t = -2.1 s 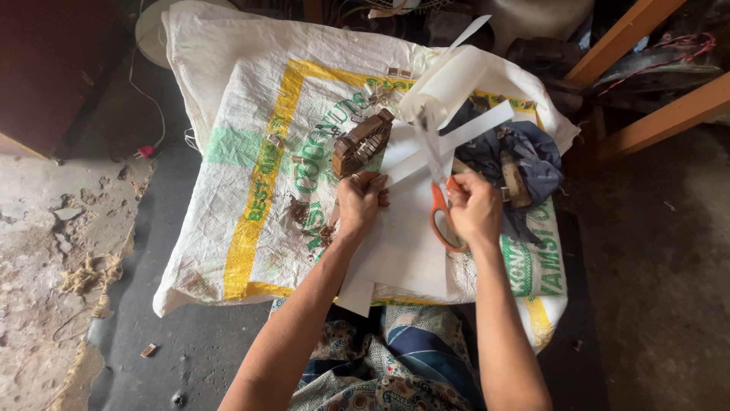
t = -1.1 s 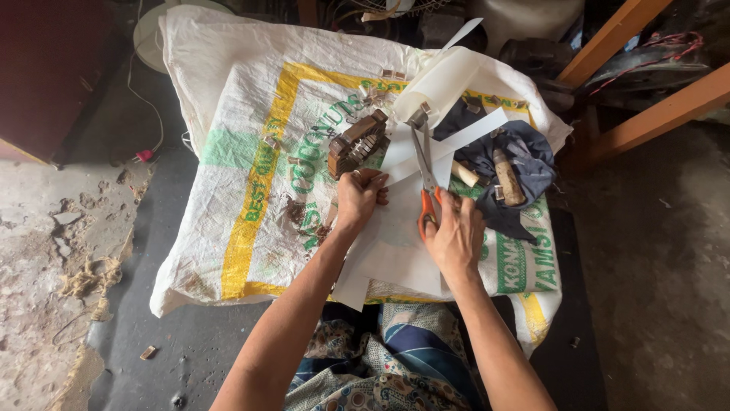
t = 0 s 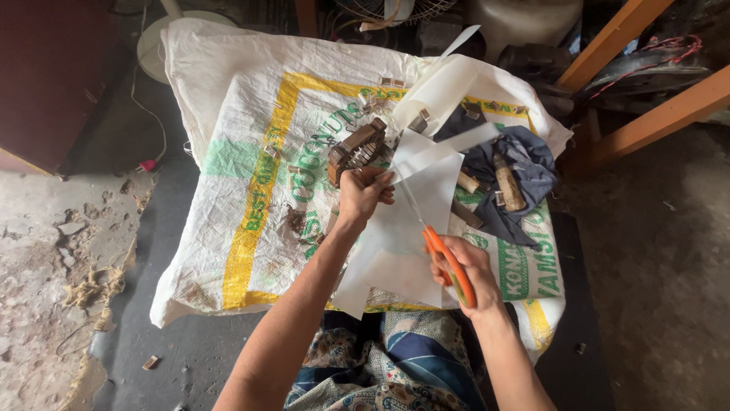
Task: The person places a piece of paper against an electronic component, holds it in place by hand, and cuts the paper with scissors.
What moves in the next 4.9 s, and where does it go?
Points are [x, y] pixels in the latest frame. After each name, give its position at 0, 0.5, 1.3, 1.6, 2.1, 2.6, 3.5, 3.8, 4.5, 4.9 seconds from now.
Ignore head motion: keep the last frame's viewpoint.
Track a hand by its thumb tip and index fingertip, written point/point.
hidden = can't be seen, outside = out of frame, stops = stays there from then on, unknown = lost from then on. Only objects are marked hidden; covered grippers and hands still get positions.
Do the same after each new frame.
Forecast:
orange-handled scissors: [428, 231] [418, 207] stops
long white paper strip: [445, 148] [458, 150] [452, 152] [455, 152] [454, 152] [457, 150] [459, 152] [457, 152] [457, 158] [461, 156]
right hand: [440, 256]/[430, 244] [425, 228]/[418, 219] [424, 228]/[418, 220] [424, 227]/[417, 219] [426, 227]/[418, 218] [429, 227]/[420, 222] [427, 227]/[420, 218] [428, 228]/[419, 218] [425, 236]/[418, 226] [422, 232]/[416, 224]

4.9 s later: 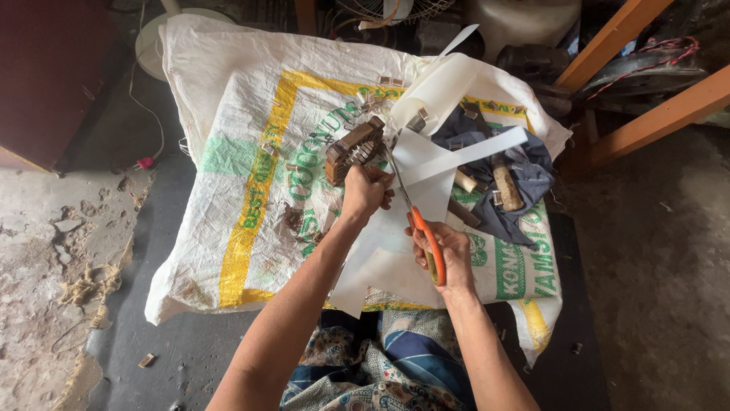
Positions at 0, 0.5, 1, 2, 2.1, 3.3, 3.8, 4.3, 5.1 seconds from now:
orange-handled scissors: [414, 211] [412, 209] [412, 210] [409, 189] [413, 192] [414, 220] stops
long white paper strip: [460, 158] [461, 160] [464, 160] [447, 222] stops
small white paper piece: hidden hidden hidden [393, 239] [383, 227] [383, 205] [373, 170] [366, 168] [367, 174]
left hand: [391, 174]/[391, 181] [389, 174]/[388, 180] [389, 175]/[388, 181] [405, 270]/[410, 257] [402, 255]/[405, 240] [379, 200]/[377, 200] [341, 183]/[323, 153] [343, 186]/[330, 164] [341, 184]/[327, 162]
right hand: [420, 234]/[415, 225] [419, 231]/[413, 226] [420, 233]/[413, 227] [410, 206]/[416, 194] [419, 214]/[427, 195] [388, 208]/[387, 197] [370, 171]/[369, 172] [368, 166]/[368, 169] [366, 179]/[375, 172]

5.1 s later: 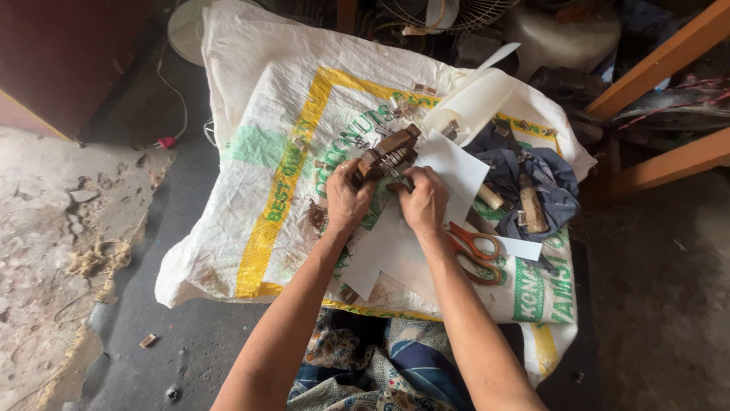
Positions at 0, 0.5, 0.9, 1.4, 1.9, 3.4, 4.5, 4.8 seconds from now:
left hand: [369, 183]/[358, 160] [370, 185]/[359, 161] [371, 184]/[360, 161] [369, 183]/[358, 160] [378, 196]/[364, 134] [376, 183]/[372, 132] [376, 182]/[366, 133] [376, 182]/[368, 139]

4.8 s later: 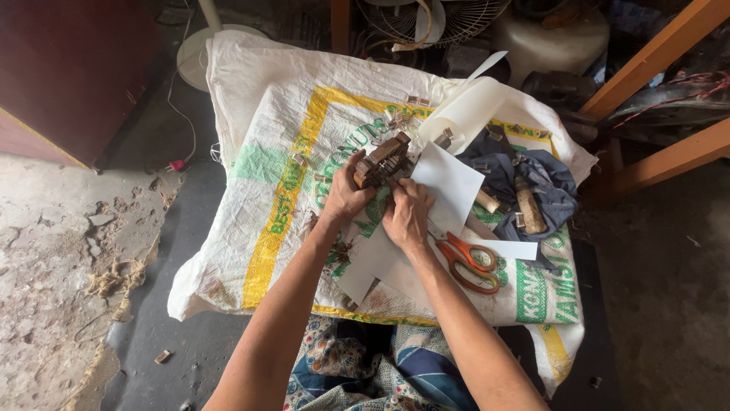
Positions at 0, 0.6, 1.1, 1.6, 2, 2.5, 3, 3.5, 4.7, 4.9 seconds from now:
long white paper strip: [480, 247] [480, 247] [480, 247] [480, 247] [480, 247] [480, 247] [478, 238] [462, 199] [474, 195] [474, 194]
small white paper piece: hidden hidden hidden hidden [404, 173] [400, 196] [392, 207] [401, 198] [406, 204] [407, 203]
left hand: [371, 191]/[362, 150] [373, 194]/[344, 129] [374, 198]/[362, 140] [372, 193]/[366, 144] [370, 193]/[365, 142] [394, 194]/[381, 178] [390, 205]/[384, 208] [396, 197]/[392, 203] [407, 204]/[398, 208] [407, 203]/[398, 208]
right hand: [391, 202]/[392, 179] [397, 199]/[394, 183] [392, 179]/[395, 181] [397, 186]/[398, 184] [404, 190]/[404, 186] [406, 200]/[401, 195] [413, 253]/[419, 233] [424, 195]/[424, 192] [413, 197]/[415, 193] [414, 195]/[416, 189]

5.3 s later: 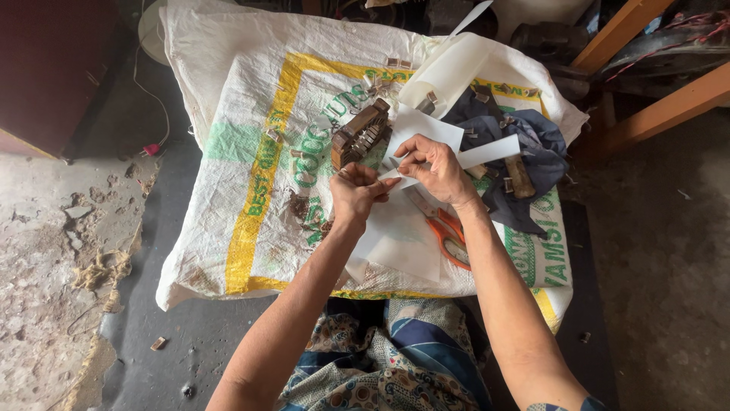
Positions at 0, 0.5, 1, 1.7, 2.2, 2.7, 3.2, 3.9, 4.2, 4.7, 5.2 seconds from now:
orange-handled scissors: [435, 217] [435, 217] [435, 217] [435, 217] [435, 217] [435, 217] [435, 217] [420, 227] [417, 234] [408, 233] [397, 230]
long white paper strip: [461, 160] [448, 161] [455, 149] [455, 154] [460, 155] [463, 155] [461, 156] [452, 142] [445, 140] [446, 140] [438, 136]
left hand: [391, 180]/[376, 176] [390, 184]/[383, 176] [389, 184]/[386, 181] [391, 183]/[391, 182] [390, 183]/[393, 184] [391, 180]/[393, 182] [392, 178]/[392, 183] [385, 170]/[383, 176] [382, 168]/[380, 176] stops
right hand: [398, 169]/[399, 158] [405, 178]/[404, 188] [405, 172]/[405, 172] [404, 174]/[403, 175] [403, 177]/[402, 174] [403, 176]/[400, 174] [400, 176]/[397, 173] [443, 235]/[442, 214] [452, 252]/[446, 217] [459, 252]/[449, 218] [440, 258]/[447, 219]

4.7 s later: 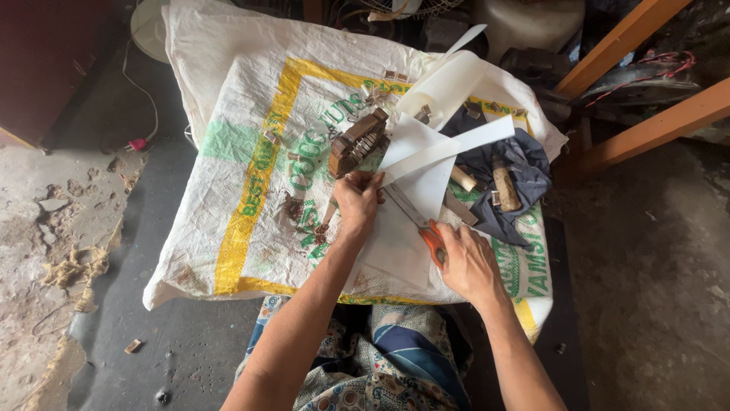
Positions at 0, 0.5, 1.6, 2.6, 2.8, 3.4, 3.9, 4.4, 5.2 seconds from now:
orange-handled scissors: [425, 228] [419, 227] [420, 215] [410, 207] stops
right hand: [454, 256]/[445, 223] [436, 261]/[443, 224] [438, 236]/[427, 232] [432, 223]/[410, 211] [435, 223]/[408, 213] [434, 225]/[409, 216] [429, 231]/[410, 222] [427, 236]/[415, 232] [425, 233]/[415, 229]

